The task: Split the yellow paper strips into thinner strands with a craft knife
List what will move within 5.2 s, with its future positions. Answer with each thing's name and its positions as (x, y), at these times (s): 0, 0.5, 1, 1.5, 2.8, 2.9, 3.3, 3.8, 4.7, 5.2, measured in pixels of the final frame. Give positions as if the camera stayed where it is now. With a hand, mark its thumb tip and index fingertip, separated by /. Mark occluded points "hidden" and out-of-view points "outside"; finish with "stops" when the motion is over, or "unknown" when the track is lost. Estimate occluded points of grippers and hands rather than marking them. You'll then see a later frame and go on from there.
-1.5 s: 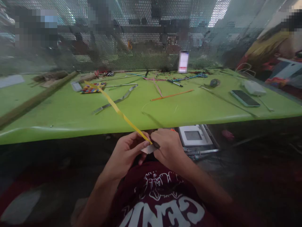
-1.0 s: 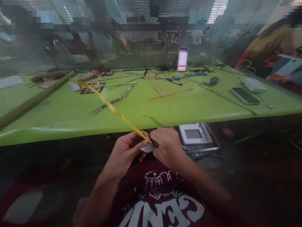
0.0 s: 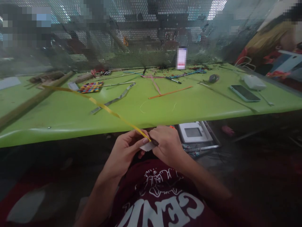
yellow paper strip: (108, 110) (103, 111) (103, 112) (93, 120) (94, 119) (94, 120) (110, 116) (123, 110) (140, 116) (163, 127)
craft knife with orange handle: (155, 143) (155, 143) (154, 142) (153, 141) (152, 140) (152, 140) (159, 142) (169, 146) (165, 133) (158, 100)
left hand: (150, 140)/(150, 136) (149, 139)/(148, 136) (149, 140)/(148, 136) (149, 140)/(147, 137) (147, 138)/(148, 135) (148, 138)/(149, 135) (150, 138)/(150, 137) (152, 138)/(151, 139) (160, 144)/(157, 145) (177, 163)/(177, 165)
right hand: (151, 139)/(153, 143) (151, 140)/(153, 145) (153, 140)/(153, 144) (151, 137)/(149, 141) (151, 137)/(149, 142) (151, 137)/(150, 142) (152, 140)/(158, 145) (159, 140)/(149, 139) (157, 130)/(155, 131) (157, 102)/(156, 102)

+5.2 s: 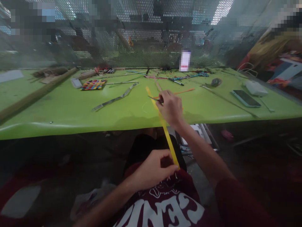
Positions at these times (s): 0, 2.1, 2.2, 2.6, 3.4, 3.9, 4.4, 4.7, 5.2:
yellow paper strip: (165, 128) (158, 135) (154, 131) (133, 111) (131, 112) (134, 114) stops
craft knife with orange handle: (161, 101) (236, 45) (226, 59) (175, 139) (165, 142) (164, 142) (162, 142) stops
left hand: (177, 165)/(177, 166) (171, 172)/(171, 168) (170, 162)/(168, 164) (158, 138)/(159, 139) (159, 138)/(160, 137) (159, 139)/(161, 135) (159, 139)/(159, 137) (158, 138)/(158, 138) (158, 141)/(158, 137)
right hand: (159, 103)/(159, 102) (241, 42)/(234, 65) unknown

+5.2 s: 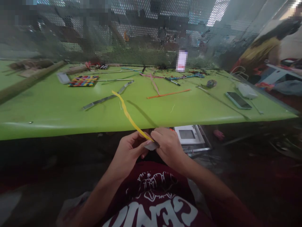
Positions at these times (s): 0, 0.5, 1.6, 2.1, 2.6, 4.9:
yellow paper strip: (128, 116) (118, 119) (118, 110) (137, 116) (140, 117) (161, 142)
craft knife with orange handle: (156, 144) (155, 144) (163, 140) (170, 147) (167, 145) hidden
left hand: (154, 143)/(154, 139) (153, 142)/(153, 140) (153, 139)/(152, 138) (154, 140)/(153, 132) (155, 142)/(155, 134) (159, 188)/(164, 176)
right hand: (154, 137)/(156, 145) (155, 137)/(155, 145) (158, 139)/(159, 141) (158, 142)/(153, 142) (158, 144)/(158, 146) unknown

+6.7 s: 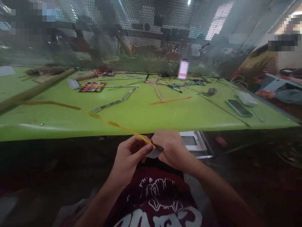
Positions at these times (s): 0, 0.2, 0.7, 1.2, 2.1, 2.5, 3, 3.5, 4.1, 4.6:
yellow paper strip: (101, 118) (89, 125) (96, 118) (109, 115) (109, 120) (100, 122) (93, 126) (104, 120) (134, 124) (143, 124)
craft knife with orange handle: (159, 148) (158, 148) (158, 149) (158, 149) (158, 148) (158, 148) (158, 148) (156, 148) (176, 152) (168, 136)
left hand: (152, 144)/(150, 143) (153, 144)/(150, 143) (153, 146)/(151, 145) (154, 146)/(152, 145) (155, 147)/(154, 144) (153, 147)/(153, 145) (155, 150)/(153, 148) (159, 152)/(155, 153) (158, 148)/(153, 145) (164, 154)/(157, 153)
right hand: (158, 146)/(158, 150) (157, 145)/(157, 149) (155, 145)/(156, 150) (154, 144)/(157, 149) (151, 143)/(158, 149) (152, 142)/(157, 149) (150, 142)/(156, 148) (151, 142)/(156, 147) (164, 146)/(157, 148) (160, 132)/(157, 134)

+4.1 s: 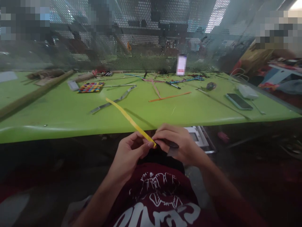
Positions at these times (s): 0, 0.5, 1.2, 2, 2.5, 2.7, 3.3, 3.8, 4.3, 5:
yellow paper strip: (132, 121) (140, 120) (161, 134) (174, 148) (169, 150) (166, 147) (162, 146) (137, 125) (105, 115) (115, 113)
craft knife with orange handle: (173, 146) (165, 131) (160, 86) (198, 75) (219, 69) (218, 70) (215, 71) (209, 72) (153, 139) (155, 141)
left hand: (155, 143)/(150, 141) (161, 149)/(155, 148) (176, 173)/(167, 169) (173, 203)/(172, 195) (168, 195)/(171, 176) (167, 192)/(169, 173) (165, 190)/(168, 177) (154, 145)/(153, 146) (149, 139)/(146, 137) (150, 137)/(148, 136)
right hand: (161, 141)/(154, 143) (157, 128)/(154, 130) (153, 85)/(151, 84) unknown

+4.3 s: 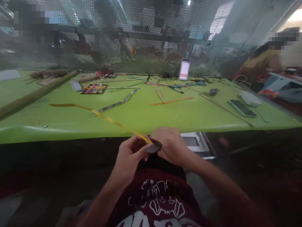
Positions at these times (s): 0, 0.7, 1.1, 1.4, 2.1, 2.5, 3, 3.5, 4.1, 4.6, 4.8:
yellow paper strip: (109, 119) (120, 117) (121, 118) (119, 120) (127, 122) (124, 119) (125, 119) (130, 121) (125, 121) stops

